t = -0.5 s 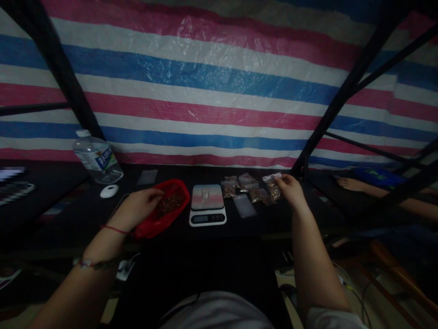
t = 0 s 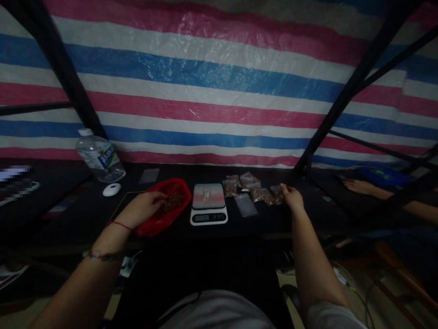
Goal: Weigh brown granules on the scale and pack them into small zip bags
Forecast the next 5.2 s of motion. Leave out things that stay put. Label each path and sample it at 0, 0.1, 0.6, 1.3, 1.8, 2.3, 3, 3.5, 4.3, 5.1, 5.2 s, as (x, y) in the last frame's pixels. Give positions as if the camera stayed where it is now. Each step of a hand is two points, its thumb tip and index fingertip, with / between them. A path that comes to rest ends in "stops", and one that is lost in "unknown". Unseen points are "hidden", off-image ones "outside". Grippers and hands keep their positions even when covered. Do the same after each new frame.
small clear cup: (207, 194) (207, 194) (207, 194) (175, 191) (169, 199) (169, 193) (175, 196) (170, 200) (171, 195) (181, 193) (180, 195)
left hand: (164, 200)/(167, 198) (163, 202)/(167, 201) (173, 205)/(176, 201) (171, 209)/(167, 207) (168, 205)/(166, 205) (165, 194)/(166, 188) (166, 213)/(164, 212) (162, 202)/(167, 200) (154, 194)/(163, 189) unknown
right hand: (280, 185)/(284, 190) (279, 189)/(283, 195) (217, 195)/(218, 181) (181, 191)/(176, 192) (171, 203)/(172, 204) (167, 203)/(162, 195) (180, 197)/(173, 197) (172, 206)/(169, 205) (168, 204)/(165, 194) (178, 201)/(175, 192) (178, 202)/(175, 193)

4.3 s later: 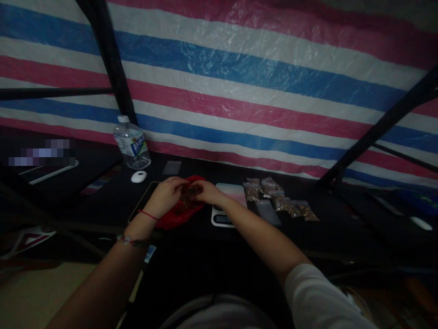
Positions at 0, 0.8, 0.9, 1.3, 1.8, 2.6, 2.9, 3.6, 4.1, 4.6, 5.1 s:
small clear zip bag: (268, 212) (268, 212) (268, 212) (268, 212) (268, 212) (268, 212) (268, 212) (268, 212) (265, 210) (266, 208) (278, 193)
small clear cup: (195, 190) (205, 190) (205, 191) (204, 192) (200, 194) (224, 187) (234, 193) stops
right hand: (192, 199)/(189, 188) (202, 198)/(199, 188) (202, 199)/(199, 189) (202, 201)/(198, 192) (197, 203)/(194, 196) (221, 193)/(220, 185) (234, 196)/(236, 185) (264, 197)/(262, 191) (262, 216)/(264, 212) (270, 215)/(266, 216) (276, 194)/(272, 195)

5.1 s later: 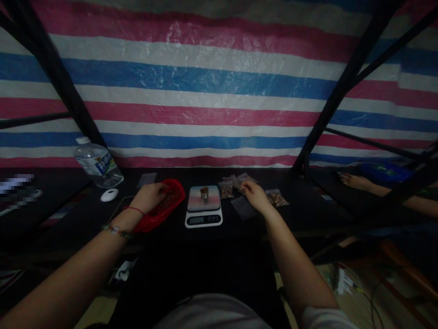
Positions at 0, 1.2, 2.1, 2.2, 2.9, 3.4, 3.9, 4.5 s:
small clear zip bag: (242, 186) (176, 209) (166, 207) (168, 206) (162, 210) (158, 204) (166, 207) (165, 205)
small clear cup: (205, 194) (205, 194) (205, 194) (205, 194) (205, 194) (205, 193) (186, 195) (165, 197)
left hand: (163, 192)/(167, 190) (166, 206)/(171, 207) (163, 205)/(168, 209) (163, 206)/(167, 210) (168, 223)/(170, 196) (168, 211)/(163, 191) (174, 212)/(170, 194) (174, 210)/(169, 193)
right hand: (242, 188)/(239, 189) (182, 199)/(183, 203) (168, 204)/(164, 210) (172, 201)/(168, 204) (160, 218)/(160, 211) (202, 196)/(207, 183) (182, 203)/(181, 189) (164, 204)/(155, 192)

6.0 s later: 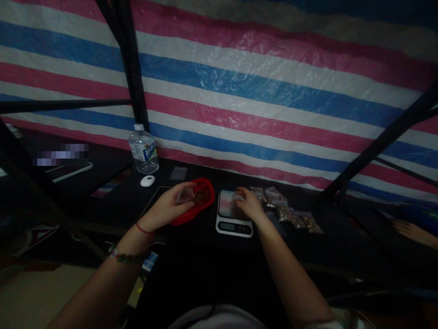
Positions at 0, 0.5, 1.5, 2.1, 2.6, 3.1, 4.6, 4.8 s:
small clear zip bag: (185, 198) (229, 221) (288, 217) stops
red plastic bag of brown granules: (193, 198) (193, 198) (202, 197) (194, 193) (196, 200) stops
left hand: (197, 202)/(197, 187) (233, 228)/(239, 229) (184, 213)/(187, 212) (168, 210)/(181, 201) (182, 218)/(186, 207) (184, 217)/(181, 202) (179, 213)/(182, 194) (179, 214)/(185, 196)
right hand: (235, 201)/(235, 188) (232, 233)/(227, 230) (239, 192)/(235, 187) (208, 181)/(202, 180) (203, 190)/(205, 188) (204, 190)/(202, 191) (196, 191)/(197, 194) (197, 190)/(196, 193)

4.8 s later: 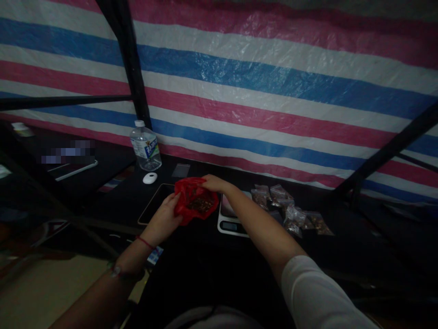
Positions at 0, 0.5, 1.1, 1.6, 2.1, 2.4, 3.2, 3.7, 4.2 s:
small clear cup: hidden hidden hidden hidden (238, 200) (230, 194) (207, 197) (203, 199) (202, 194)
left hand: (179, 213)/(186, 194) (179, 212)/(185, 192) (175, 211)/(181, 190) (178, 213)/(182, 192) (192, 227)/(193, 217) (202, 209)/(205, 205) (207, 203)/(200, 204) (202, 205)/(201, 201) (200, 196)/(204, 190)
right hand: (199, 188)/(198, 191) (200, 192)/(199, 192) (208, 191)/(200, 191) (205, 184)/(199, 180) (238, 200)/(239, 185) (227, 197)/(226, 184) (210, 200)/(208, 200) (203, 207)/(204, 205) (198, 204)/(197, 196)

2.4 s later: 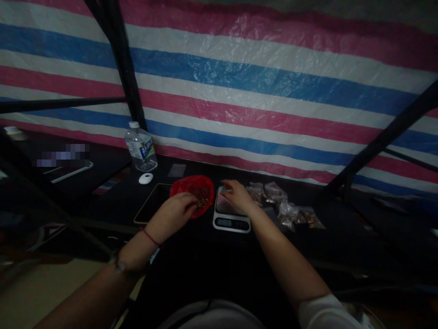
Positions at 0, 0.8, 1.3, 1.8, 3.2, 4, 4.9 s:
small clear cup: (224, 192) (202, 195) (199, 198) (197, 192) (197, 192) (198, 198) (197, 199)
red plastic bag of brown granules: (193, 196) (193, 196) (193, 196) (193, 196) (186, 196) hidden (182, 202)
left hand: (196, 206)/(199, 203) (202, 201)/(196, 202) (197, 203)/(197, 199) (195, 194)/(199, 189) (190, 186)/(188, 183) unknown
right hand: (222, 194)/(220, 182) (205, 198)/(203, 198) (198, 205)/(199, 204) (193, 202)/(192, 195) (198, 200)/(193, 193) (198, 208)/(194, 200) (201, 202)/(196, 202)

